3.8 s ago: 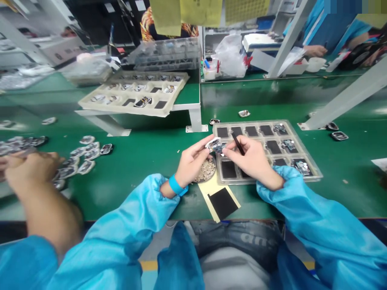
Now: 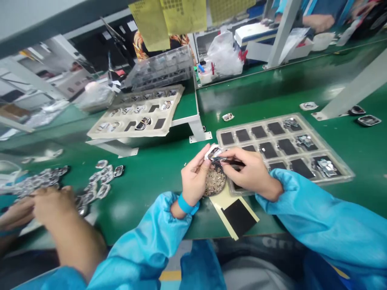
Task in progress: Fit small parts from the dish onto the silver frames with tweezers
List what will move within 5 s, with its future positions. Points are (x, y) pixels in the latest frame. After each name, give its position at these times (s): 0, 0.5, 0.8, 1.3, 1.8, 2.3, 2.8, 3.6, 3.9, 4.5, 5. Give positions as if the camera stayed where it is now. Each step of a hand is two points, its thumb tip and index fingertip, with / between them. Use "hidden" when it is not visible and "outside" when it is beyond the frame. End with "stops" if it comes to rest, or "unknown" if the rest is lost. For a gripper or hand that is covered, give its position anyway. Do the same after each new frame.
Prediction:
black tweezers: (233, 162) (225, 162) (225, 168) (230, 156) (227, 160) (229, 158) (260, 143) (244, 164) (250, 165) (258, 141) (244, 155)
white-silver frame: (214, 154) (214, 154) (205, 148) (212, 153) (213, 156) (212, 156) (216, 157) (216, 161) (216, 160) (209, 157) (212, 156)
left hand: (211, 160)/(207, 146) (210, 161)/(211, 148) (203, 153)/(199, 141) (210, 159)/(208, 147) (208, 160)/(209, 150) (206, 158)/(205, 149) (211, 159)/(210, 148) (210, 159)/(213, 148) (211, 158)/(214, 148) (210, 158)/(208, 147) (213, 161)/(210, 148)
right hand: (224, 165)/(219, 158) (221, 165)/(216, 160) (217, 169)/(214, 167) (219, 160)/(221, 164) (218, 165)/(220, 169) (218, 166)/(220, 169) (245, 145)/(246, 156) (232, 167)/(224, 164) (233, 170)/(225, 167) (246, 147)/(244, 155) (232, 160)/(235, 162)

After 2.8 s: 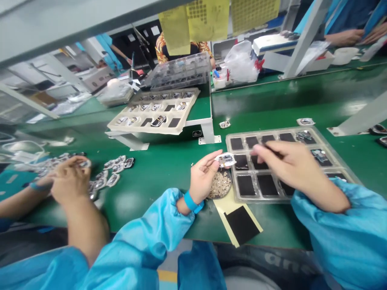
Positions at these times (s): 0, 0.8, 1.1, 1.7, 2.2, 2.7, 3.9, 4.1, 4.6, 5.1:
black tweezers: (272, 151) (254, 171) (261, 172) (271, 150) (254, 162) (244, 162) stops
left hand: (220, 162)/(220, 151) (220, 161)/(223, 151) (221, 161)/(224, 151) (220, 161)/(218, 150) (221, 164)/(220, 151) (221, 158)/(222, 156) (229, 170)/(224, 153) (228, 170)/(224, 153) (230, 170)/(226, 155) (231, 170)/(228, 158)
right hand: (257, 152)/(257, 163) (241, 172)/(234, 167) (242, 175)/(235, 171) (258, 154)/(254, 161) (241, 166)/(243, 167) (230, 167)/(236, 174) (232, 163)/(235, 169) (231, 163)/(238, 169) (231, 165)/(233, 158) (231, 166)/(231, 162)

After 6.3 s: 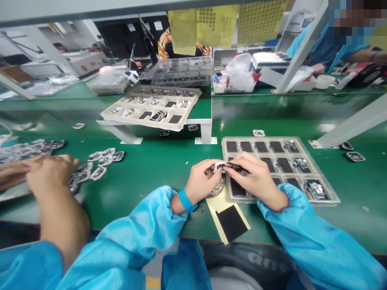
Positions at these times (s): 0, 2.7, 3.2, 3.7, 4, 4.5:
black tweezers: (236, 167) (271, 154) (267, 151) (274, 141) (265, 143) (275, 147)
white-silver frame: (219, 167) hidden hidden (156, 131) (189, 141) (221, 160)
left hand: (221, 168)/(225, 163) (185, 127)/(179, 127) (182, 129)/(175, 129) (171, 131)/(160, 125) (199, 146)/(189, 130) (226, 166)/(223, 153)
right hand: (229, 169)/(226, 166) (259, 141)/(249, 150) (255, 146)/(248, 164) (269, 135)/(257, 143) (256, 144)/(252, 144) (255, 152)/(255, 149)

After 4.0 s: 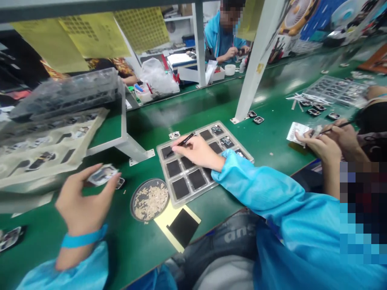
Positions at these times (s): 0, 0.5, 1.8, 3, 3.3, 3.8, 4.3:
black tweezers: (183, 143) (185, 145) (176, 174) (187, 151) (174, 186) (170, 207) (171, 207)
white-silver frame: (103, 175) (149, 176) (143, 187) (147, 182) (138, 184) (138, 191) (144, 191)
left hand: (120, 174)/(99, 162) (162, 179)/(156, 167) (165, 185)/(162, 171) (165, 182)/(157, 170) (151, 174)/(151, 170) (159, 179)/(156, 173) (162, 179)/(160, 174)
right hand: (173, 148)/(173, 148) (169, 157)/(173, 153) (166, 186)/(161, 182) (173, 148)/(177, 159) (163, 199)/(164, 198) (166, 221)/(164, 217) (167, 222)/(165, 218)

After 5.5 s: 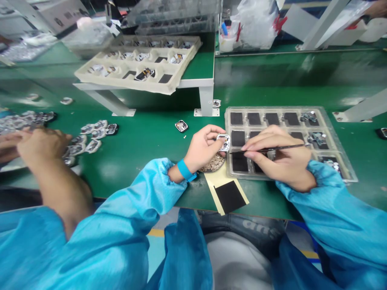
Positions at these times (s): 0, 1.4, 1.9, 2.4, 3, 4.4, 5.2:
black tweezers: (269, 149) (259, 158) (262, 154) (283, 146) (260, 150) (267, 146) (267, 131)
white-silver frame: (223, 143) (186, 122) (174, 127) (164, 132) stops
black-rimmed silver frame: (181, 126) (181, 126) (181, 127) (221, 145) (220, 149) (227, 153) (231, 148)
left hand: (229, 139)/(224, 135) (183, 121)/(187, 118) (184, 132)/(178, 122) (230, 153)/(222, 137) (226, 146)/(220, 141) (233, 155)/(228, 144) (232, 156)/(233, 141)
right hand: (245, 153)/(247, 152) (240, 164)/(240, 162) (242, 157)/(243, 155) (256, 144)/(260, 144) (241, 151)/(240, 151) (242, 150)/(244, 145) (251, 131)/(253, 134)

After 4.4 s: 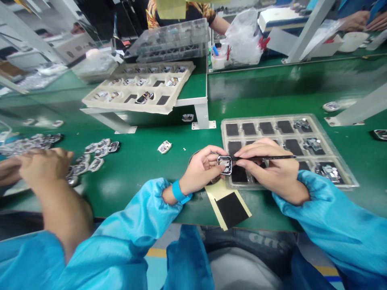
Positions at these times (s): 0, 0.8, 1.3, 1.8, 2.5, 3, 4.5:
black tweezers: (261, 158) (261, 143) (254, 146) (258, 146) (248, 162) (259, 149) (229, 185)
black-rimmed silver frame: (225, 164) (229, 160) (221, 154) (196, 139) (212, 149) (214, 150) (193, 141)
left hand: (230, 167)/(225, 156) (230, 168)/(230, 153) (219, 158)/(221, 146) (199, 136)/(197, 130) (215, 150)/(213, 140) (219, 152)/(214, 143) (177, 118)/(171, 116)
right hand: (238, 162)/(240, 158) (245, 144)/(248, 145) (245, 143)/(247, 145) (243, 148)/(246, 147) (233, 164)/(229, 160) (242, 150)/(242, 148) (222, 195)/(220, 190)

